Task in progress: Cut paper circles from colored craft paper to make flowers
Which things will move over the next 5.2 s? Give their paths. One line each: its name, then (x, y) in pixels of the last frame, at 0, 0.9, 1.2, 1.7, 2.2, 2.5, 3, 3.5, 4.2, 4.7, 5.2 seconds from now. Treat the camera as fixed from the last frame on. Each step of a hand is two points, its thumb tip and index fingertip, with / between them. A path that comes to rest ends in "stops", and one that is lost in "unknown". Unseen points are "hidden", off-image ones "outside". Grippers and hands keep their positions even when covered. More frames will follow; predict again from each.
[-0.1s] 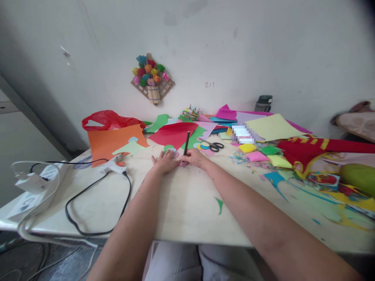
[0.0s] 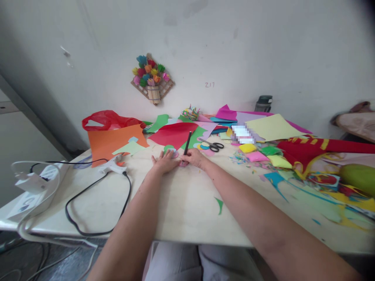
left hand: (181, 160)/(174, 151) (181, 168)/(175, 150) (180, 170)/(176, 152) (186, 167)/(180, 152) stops

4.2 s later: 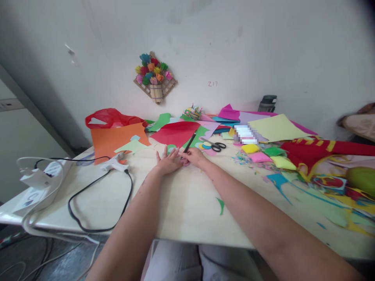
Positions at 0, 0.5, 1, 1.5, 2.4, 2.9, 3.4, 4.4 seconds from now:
black pencil: (190, 143) (190, 143) (190, 143) (191, 142) (196, 140) (197, 148) (198, 148) (216, 138)
right hand: (179, 154)/(180, 156) (178, 154)/(180, 156) (179, 154)/(181, 156) (181, 153)/(182, 155) (185, 148)/(187, 152) (190, 146)/(188, 148) (189, 144)/(187, 147) (206, 135)/(205, 138)

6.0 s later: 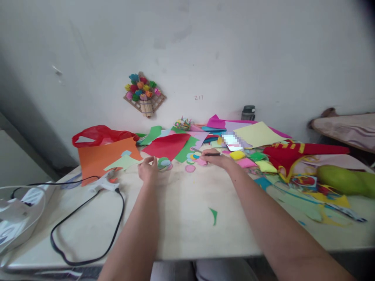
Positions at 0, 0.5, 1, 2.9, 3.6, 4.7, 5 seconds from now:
black pencil: (211, 155) (215, 159) (212, 159) (203, 162) (203, 162) (206, 161) (220, 160)
light blue paper circle: (165, 162) (167, 162) (168, 163) (165, 163) (152, 162) (155, 157) (152, 161)
pink paper flower: (202, 162) (209, 169) stops
stack of green and blue paper circles: (163, 165) (166, 163) (168, 164) (164, 167) (151, 170) (153, 166) (149, 171)
left hand: (156, 157)/(154, 158) (177, 164)/(164, 154) (176, 164)/(167, 158) (170, 167)/(162, 162) (156, 163)/(150, 165) (155, 155)/(153, 163) (153, 158)/(150, 159)
right hand: (201, 158)/(204, 161) (208, 167)/(208, 166) (209, 166)/(209, 166) (198, 161)/(195, 154) (200, 161)/(196, 154) (208, 153)/(204, 149) (213, 154)/(211, 143)

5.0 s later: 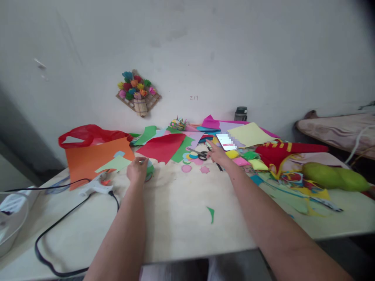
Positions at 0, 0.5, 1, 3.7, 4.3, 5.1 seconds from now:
red paper sheet: (162, 147) (162, 147) (162, 147) (175, 160) (179, 160) (180, 160)
light blue paper circle: (147, 162) (149, 163) (145, 159) hidden (169, 170) (167, 175)
right hand: (209, 154)/(206, 143) (211, 157)/(210, 155) (166, 168)/(169, 159) (181, 159)/(179, 157) (172, 168)/(171, 163) (171, 173)/(168, 170)

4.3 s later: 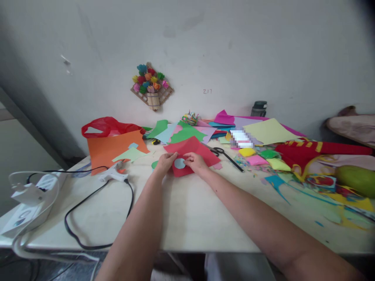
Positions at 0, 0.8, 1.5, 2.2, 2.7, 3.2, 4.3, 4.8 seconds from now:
black pencil: (233, 162) (233, 162) (233, 162) (233, 162) (233, 162) (233, 162) hidden (188, 143)
light blue paper circle: (180, 163) (178, 168) (178, 170) (177, 171) (179, 170) (180, 171) (178, 165) (177, 165)
left hand: (179, 153)/(180, 156) (177, 159)/(179, 156) (176, 161)/(179, 156) (176, 164)/(179, 158) (181, 178)/(181, 178) (186, 182)/(182, 174) (190, 174)/(181, 172) (188, 173)/(182, 171)
right hand: (183, 161)/(182, 156) (182, 166)/(179, 163) (182, 167)/(179, 165) (181, 168)/(179, 167) (181, 168)/(178, 167) (180, 167)/(179, 159) unknown

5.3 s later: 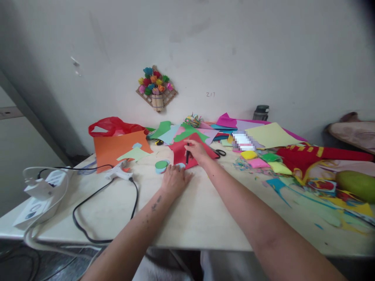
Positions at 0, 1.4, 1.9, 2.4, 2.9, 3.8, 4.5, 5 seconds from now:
black pencil: (187, 155) (185, 150) (182, 149) (180, 150) (179, 150) (181, 149) stops
right hand: (185, 146)/(185, 141) (175, 158)/(176, 161) (173, 160)/(175, 162) (173, 160)/(176, 163) (173, 160)/(176, 163) (174, 160)/(176, 163) (175, 158)/(177, 161) (176, 158)/(178, 160)

